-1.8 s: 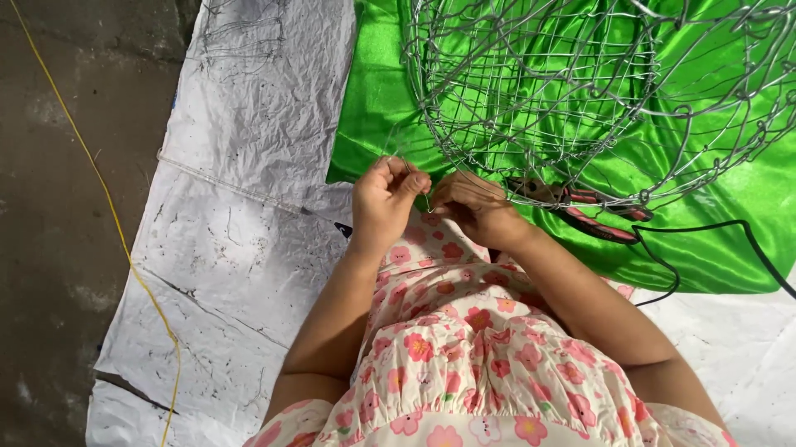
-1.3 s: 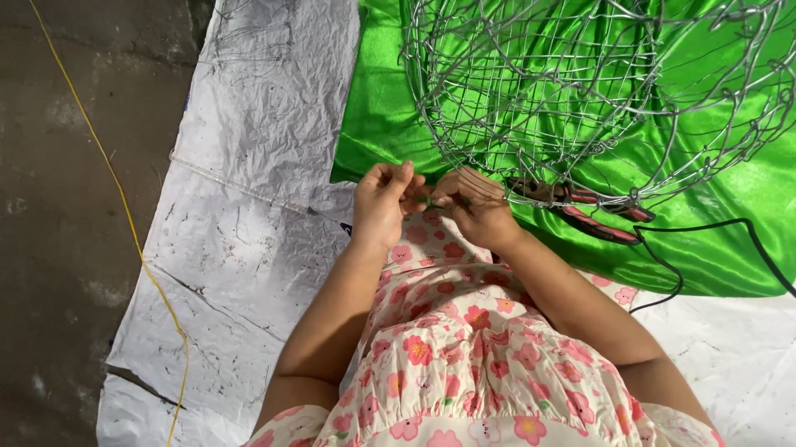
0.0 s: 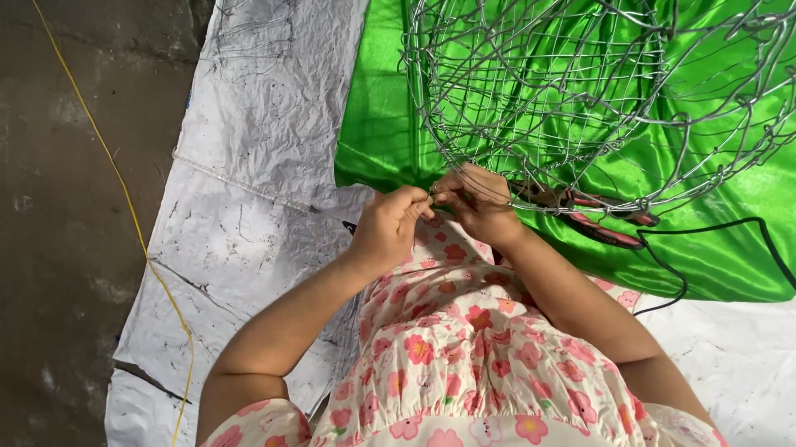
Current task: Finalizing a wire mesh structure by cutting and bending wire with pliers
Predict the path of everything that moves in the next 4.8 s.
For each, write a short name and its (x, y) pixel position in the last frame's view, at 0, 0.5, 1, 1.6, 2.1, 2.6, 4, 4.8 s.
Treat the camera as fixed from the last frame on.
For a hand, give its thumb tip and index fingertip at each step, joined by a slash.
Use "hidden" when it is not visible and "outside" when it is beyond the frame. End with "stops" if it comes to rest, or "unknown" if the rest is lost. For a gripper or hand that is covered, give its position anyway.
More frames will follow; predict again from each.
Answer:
thin silver wire strand: (430, 202) (408, 226) (398, 232) (385, 223) (395, 218) (404, 215) (514, 228) (586, 218)
left hand: (425, 199)/(430, 205) (408, 215)/(413, 222) (404, 207)/(417, 202) (402, 223)/(416, 204) (426, 216)/(425, 197) (420, 212)/(410, 166) (502, 206)/(491, 213) (566, 193)/(588, 184)
right hand: (437, 191)/(439, 195) (431, 188)/(437, 191) (431, 203)/(420, 194) (421, 198)/(420, 195) (424, 199)/(422, 199) (422, 197)/(420, 188) (515, 278)/(509, 267) (585, 302)/(565, 272)

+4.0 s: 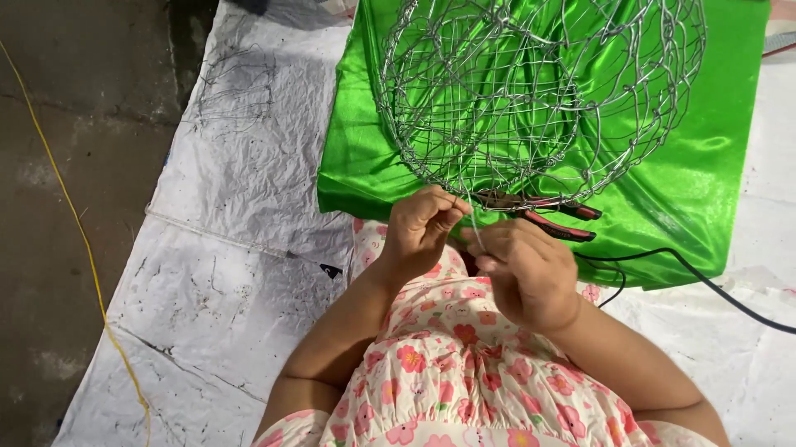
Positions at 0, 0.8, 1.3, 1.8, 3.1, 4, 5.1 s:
red and black pliers: (527, 209) (527, 209) (527, 209) (527, 209) (527, 209) (527, 209) (515, 218)
thin silver wire strand: (474, 223) (526, 202) (579, 204) (590, 163) (623, 147) (611, 166) (477, 205)
left hand: (463, 210)/(455, 221) (510, 192)/(527, 185) (525, 215)/(531, 228) (547, 226)/(557, 222) (505, 230)/(493, 182) (484, 234)/(485, 215) (458, 209)/(457, 206)
right hand: (476, 253)/(472, 251) (530, 255)/(513, 237) (623, 155)/(573, 166) (639, 103)/(584, 102) (700, 91)/(658, 74) (679, 72)/(638, 104) (510, 241)/(527, 209)

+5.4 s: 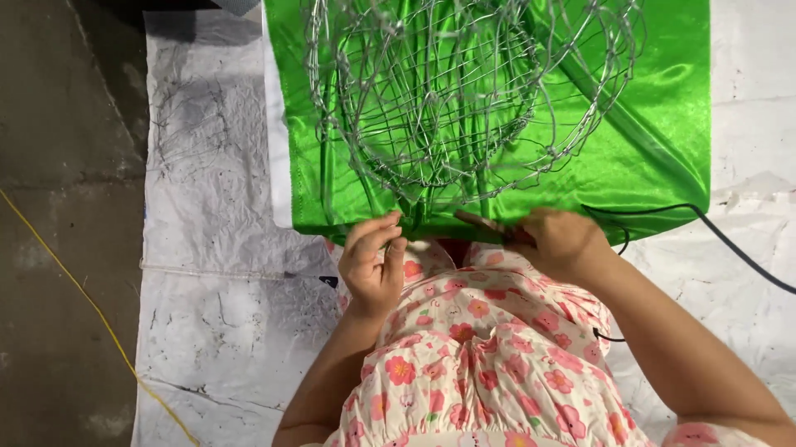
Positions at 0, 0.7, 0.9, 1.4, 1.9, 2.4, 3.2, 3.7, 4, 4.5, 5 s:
red and black pliers: (504, 231) (460, 262) (456, 262) (454, 265) (449, 265) (452, 268) (462, 262) (452, 263) stops
thin silver wire strand: (404, 221) (380, 312) (394, 312) (411, 319) (415, 314) (422, 307) (428, 310) (431, 313) (432, 313) (437, 304) (431, 297)
left hand: (402, 234)/(400, 228) (413, 255)/(407, 247) (421, 258)/(411, 249) (424, 260)/(416, 253) (419, 264)/(419, 255) (425, 266)/(424, 260) (426, 271)/(420, 265) (426, 268)/(423, 262) (424, 265)/(423, 259) (428, 271)/(429, 265) (425, 279)/(422, 273)
right hand: (510, 251)/(518, 236) (463, 283)/(474, 284) (458, 283)/(468, 284) (448, 286)/(454, 291) (440, 288)/(460, 302) (444, 287)/(464, 310) (464, 275)/(460, 294) (448, 284)/(456, 299) (442, 287)/(459, 297) (445, 287)/(461, 314) (448, 291)/(465, 304)

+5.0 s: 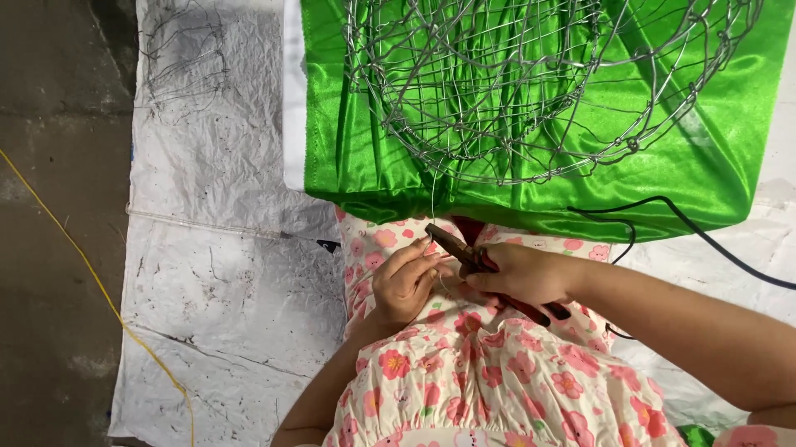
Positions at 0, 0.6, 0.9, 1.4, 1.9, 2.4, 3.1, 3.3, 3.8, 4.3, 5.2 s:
red and black pliers: (479, 262) (510, 248) (505, 251) (528, 217) (608, 200) (602, 235) (690, 339) (555, 281) (512, 252) (513, 262) (522, 265)
wire mesh basket: (535, 62) (535, 62) (535, 62) (565, 42) (577, 11) (600, 21) (621, 41) (636, 33) (638, 31) (666, 41) (666, 41)
thin silver wire strand: (445, 286) (454, 216) (559, 211) (579, 193) (698, 150) (715, 168) (577, 179) (540, 201) (485, 218) (500, 219) (543, 221)
left hand: (441, 266)/(439, 259) (448, 207)/(442, 193) (457, 195)/(456, 186) (501, 190)/(508, 182) (561, 177)/(573, 159) (586, 186)/(596, 173) (554, 196)/(550, 191) (536, 195)/(535, 190) (484, 212)/(488, 208) (499, 227)/(495, 219) (503, 231)/(497, 220)
right hand: (467, 283)/(483, 298) (500, 278)/(498, 242) (496, 282)/(493, 244) (518, 237)/(537, 198) (595, 208)/(625, 163) (560, 263)/(586, 222) (606, 310)/(624, 277) (542, 304)/(540, 285) (501, 274)/(506, 262) (510, 284)/(497, 275) (508, 283)/(502, 295)

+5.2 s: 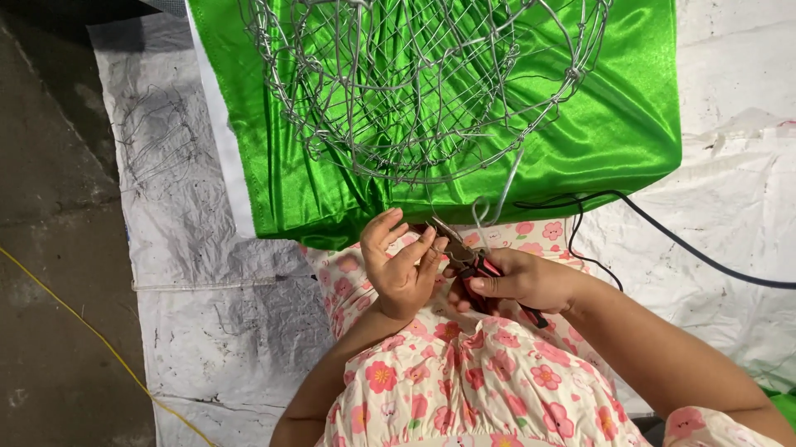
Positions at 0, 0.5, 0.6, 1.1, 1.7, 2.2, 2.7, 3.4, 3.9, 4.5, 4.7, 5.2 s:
red and black pliers: (475, 262) (474, 266) (475, 266) (476, 267) (474, 272) (470, 273) (478, 269) (479, 270) (493, 278) (484, 264) stops
thin silver wire strand: (479, 217) (473, 219) (474, 220) (499, 246) (443, 251) (408, 276) (410, 266) (417, 290) (393, 310) (380, 307) stops
left hand: (446, 236)/(435, 227) (443, 238)/(433, 229) (442, 238)/(433, 230) (444, 240)/(434, 233) (437, 242)/(429, 237) (425, 246)/(421, 231) (459, 221)/(467, 211) (463, 221)/(472, 210) (446, 246)/(449, 220) (435, 252)/(428, 259) stops
right hand: (464, 282)/(464, 295) (463, 285)/(467, 296) (461, 284)/(465, 295) (462, 282)/(460, 291) (459, 283)/(460, 292) (462, 290)/(464, 303) (468, 290)/(470, 307) (466, 292)/(468, 272) (489, 303)/(486, 282) (476, 291)/(472, 282) (480, 288)/(475, 289) (475, 290)/(466, 290)

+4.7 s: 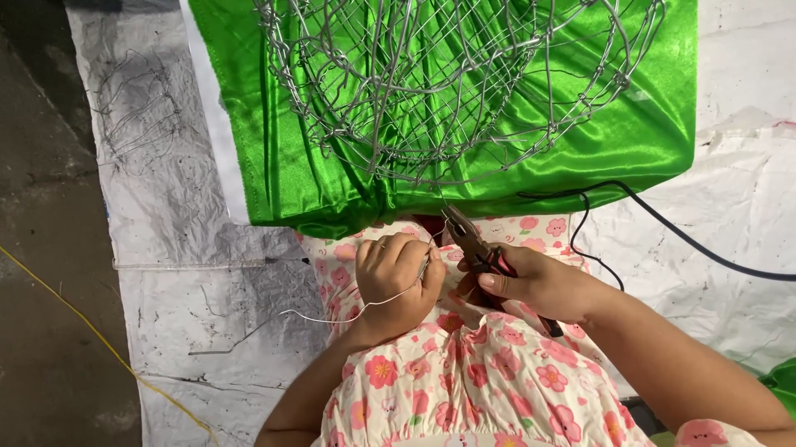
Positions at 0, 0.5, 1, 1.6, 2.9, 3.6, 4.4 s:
thin silver wire strand: (379, 302) (382, 303) (384, 305) (385, 306) (429, 269) (470, 313) (458, 312)
left hand: (434, 244)/(429, 252) (437, 245)/(431, 253) (438, 246)/(432, 253) (436, 246)/(432, 254) (444, 256)/(436, 242) (439, 248)/(436, 244) (453, 264)/(450, 262)
right hand: (481, 280)/(474, 280) (477, 283)/(466, 281) (472, 281)/(470, 287) (483, 290)/(478, 292) (464, 288)/(469, 290) (486, 283)/(488, 294) (504, 286)/(511, 291)

